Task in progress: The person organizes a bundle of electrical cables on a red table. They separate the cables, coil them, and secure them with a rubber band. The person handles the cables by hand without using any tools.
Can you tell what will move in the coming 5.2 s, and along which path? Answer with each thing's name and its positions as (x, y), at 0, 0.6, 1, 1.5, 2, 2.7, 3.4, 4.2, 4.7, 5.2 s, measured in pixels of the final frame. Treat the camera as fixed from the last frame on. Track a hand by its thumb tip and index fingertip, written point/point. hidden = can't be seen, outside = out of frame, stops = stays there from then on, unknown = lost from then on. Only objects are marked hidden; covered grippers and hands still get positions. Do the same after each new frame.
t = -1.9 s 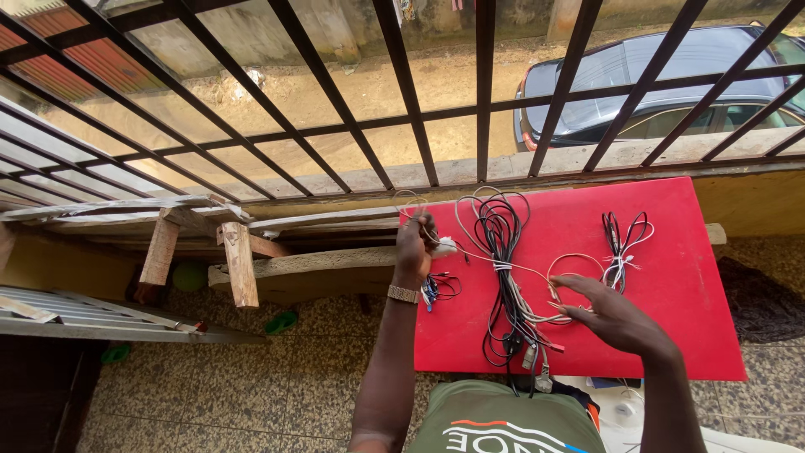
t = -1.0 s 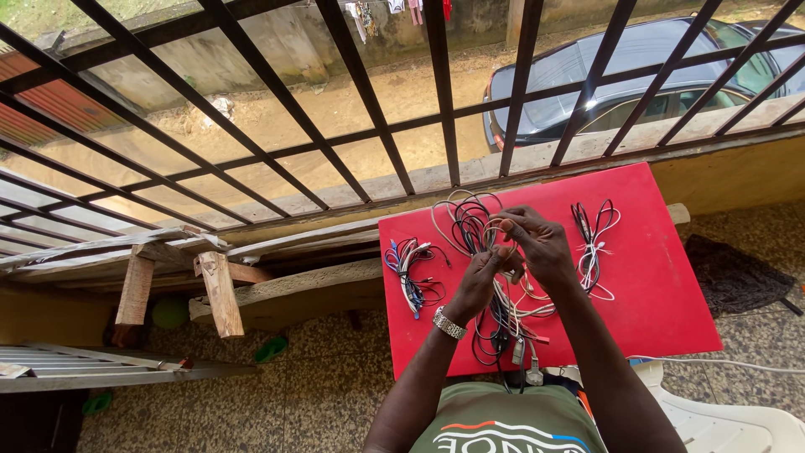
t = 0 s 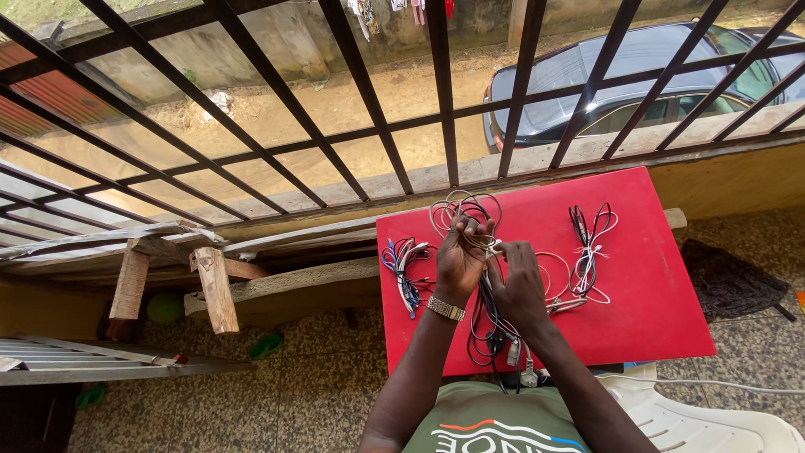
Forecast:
beige cable with white adapter: (470, 237) (477, 236) (516, 272) (518, 260) (488, 241) (502, 258) (479, 242) (461, 231) (483, 236) (525, 285)
left hand: (455, 218)/(460, 228) (477, 222)/(482, 240) (513, 255)/(512, 285) (515, 262)/(509, 288) (492, 237)/(499, 255) (521, 253)/(527, 264) (479, 224)/(483, 243) (444, 205)/(455, 221) (492, 218)/(495, 241) (511, 261)/(523, 284)
right hand: (489, 263)/(498, 250) (530, 258)/(526, 256) (524, 241)/(522, 239) (511, 250)/(509, 259) (531, 237)/(527, 237) (516, 235)/(519, 226) (504, 259)/(501, 257) (509, 284)/(503, 272) (490, 296)/(486, 295) (535, 269)/(535, 246)

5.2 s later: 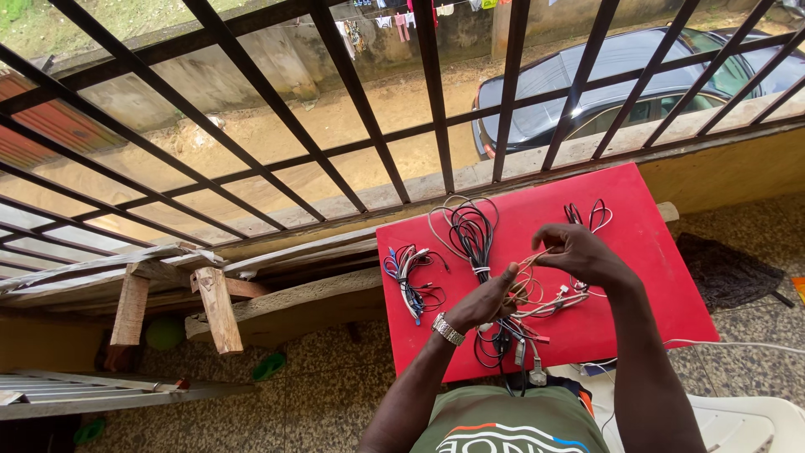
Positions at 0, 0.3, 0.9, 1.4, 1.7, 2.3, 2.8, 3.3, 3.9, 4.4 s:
beige cable with white adapter: (519, 284) (508, 300) (519, 291) (482, 245) (476, 250) (459, 243) (454, 242) (510, 283) (475, 251) (458, 251)
left hand: (505, 262)/(518, 284) (515, 279)/(511, 299) (525, 289)/(519, 297) (476, 244)/(480, 258) (466, 244)/(488, 247) (452, 235)/(463, 252) (449, 230)/(451, 245) (506, 268)/(512, 300) (467, 245)/(482, 250) (456, 247)/(465, 253)
right hand: (529, 267)/(527, 246) (532, 294)/(498, 249) (530, 288)/(535, 285) (547, 230)/(545, 223) (484, 277)/(477, 251) (484, 282)/(471, 259) (489, 293)/(489, 293) (517, 273)/(520, 268) (496, 259)/(491, 249) (474, 270)/(469, 258)

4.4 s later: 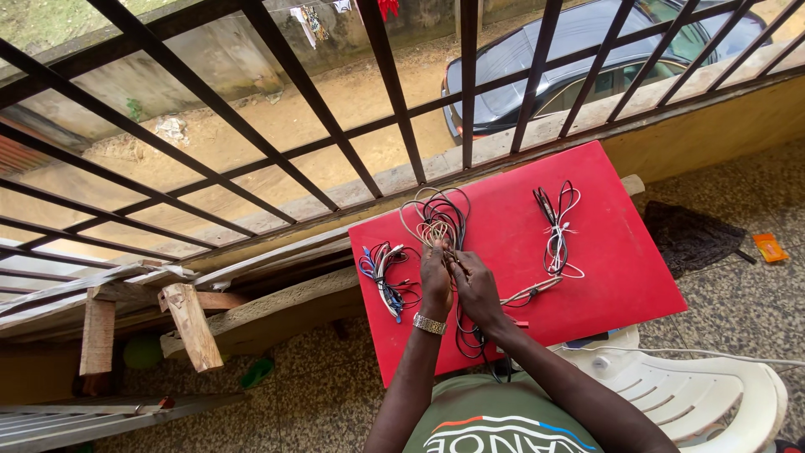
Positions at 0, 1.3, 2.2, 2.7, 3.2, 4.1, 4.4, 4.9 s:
beige cable with white adapter: (438, 244) (450, 239) (459, 257) (415, 248) (430, 264) (513, 268) (538, 261) (537, 256)
left hand: (436, 239)/(445, 245) (452, 236)/(467, 234) (463, 250)/(476, 258) (423, 236)/(434, 233) (434, 262)/(447, 257) (509, 270)/(507, 269) (516, 270)/(526, 262) (523, 263)/(523, 259)
right hand: (454, 263)/(449, 250) (461, 262)/(451, 245) (469, 265)/(455, 263) (576, 214)/(566, 215) (605, 221)/(601, 218) (519, 271)/(529, 277) (538, 274)/(550, 279) (539, 265)/(547, 263)

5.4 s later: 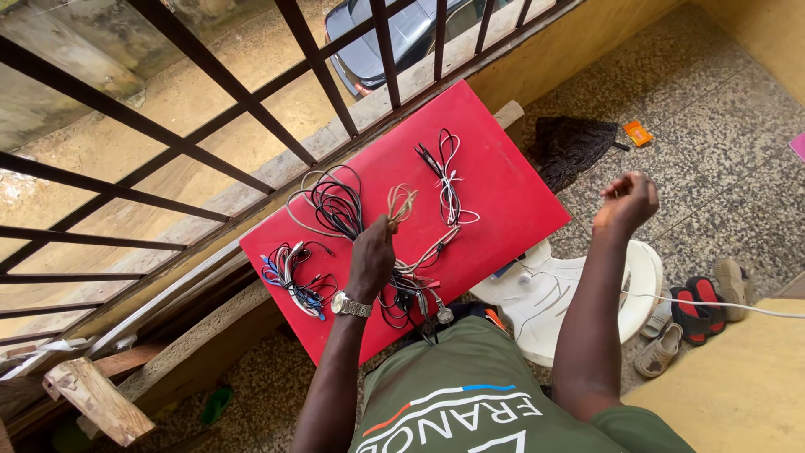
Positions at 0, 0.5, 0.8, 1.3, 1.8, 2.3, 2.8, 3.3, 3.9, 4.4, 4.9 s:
beige cable with white adapter: (395, 216) (338, 234) (353, 235) (367, 224) (379, 240) (358, 230) (351, 234) (371, 224) (364, 227) (368, 218) (378, 220)
thin white tie string: hidden hidden hidden hidden (590, 252) (606, 187) (390, 212) (372, 211) (396, 188) (365, 228) (379, 231)
left hand: (394, 224)/(388, 234) (343, 243)/(356, 248) (353, 239)/(360, 236) (367, 228)/(372, 245) (376, 244)/(381, 261) (357, 240)/(366, 255) (349, 241)/(364, 254) (369, 247)/(376, 249) (360, 244)/(363, 244) (367, 243)/(367, 240) (376, 239)/(362, 229)
right hand: (623, 177)/(625, 179) (555, 232)/(564, 237) (529, 266)/(540, 264) (522, 268)/(525, 268) (594, 244)/(590, 243) (594, 189)/(587, 194) (382, 219)/(377, 230) (363, 226)/(365, 220) (371, 199)/(383, 180) (364, 235)/(357, 225) (381, 232)/(377, 228)

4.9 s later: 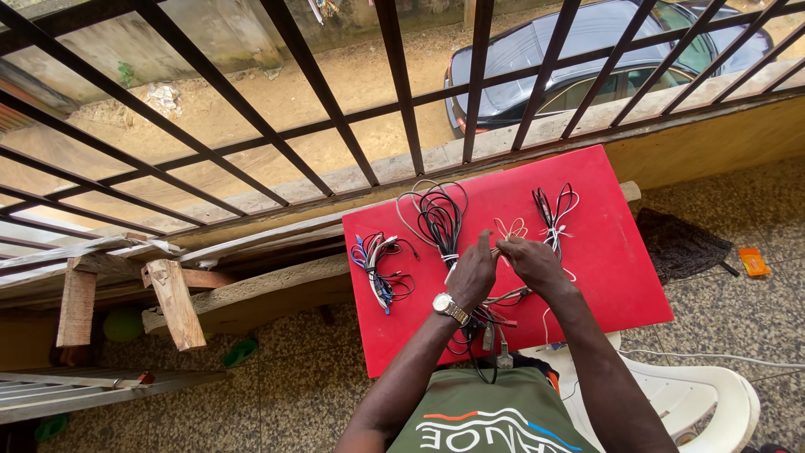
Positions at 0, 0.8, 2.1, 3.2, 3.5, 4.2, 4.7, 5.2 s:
beige cable with white adapter: (506, 239) (486, 234) (507, 268) (509, 275) (505, 300) (506, 257) (497, 259) (511, 258)
thin white tie string: (502, 249) (501, 254) (498, 271) (501, 276) (505, 275) (498, 261) stops
left hand: (498, 254)/(486, 241) (482, 236)/(484, 251) (496, 271)/(491, 284) (496, 272)/(484, 287) (499, 299)/(479, 300) (493, 256)/(487, 275) (489, 259)/(483, 277) (496, 257)/(489, 274)
right hand: (503, 251)/(498, 245) (508, 258)/(503, 256) (510, 265)/(506, 270) (516, 266)/(511, 268) (513, 258)/(509, 257) (511, 265)/(501, 265) (513, 262)/(505, 254) (504, 263)/(495, 258)

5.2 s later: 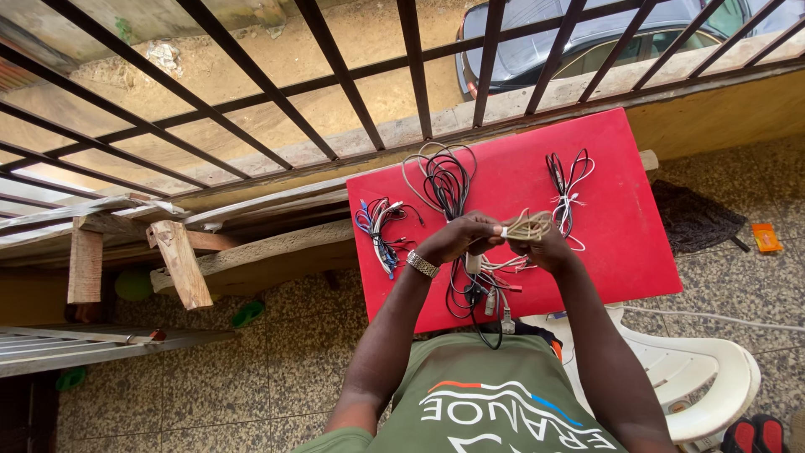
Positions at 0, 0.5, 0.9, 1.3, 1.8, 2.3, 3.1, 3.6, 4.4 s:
beige cable with white adapter: (513, 230) (496, 227) (507, 228) (518, 273) (494, 209) (518, 297) (511, 239) (495, 216) (489, 208)
thin white tie string: (504, 233) (494, 228) (500, 231) (512, 261) (492, 222) (511, 277) (501, 243) (494, 221) (492, 226)
left hand: (499, 229)/(490, 246) (490, 227)/(478, 245) (494, 224)/(491, 247) (511, 274)/(494, 278) (483, 210)/(482, 229) (510, 298)/(495, 292) (497, 241)/(491, 259) (491, 216)/(499, 230) (490, 211)/(499, 213)
right hand: (506, 236)/(497, 231) (513, 237)/(509, 229) (506, 244)/(499, 246) (521, 239)/(514, 233) (504, 239)/(497, 238) (515, 257)/(512, 259) (512, 239)/(505, 237) (505, 228)/(502, 221) (507, 228)/(492, 232)

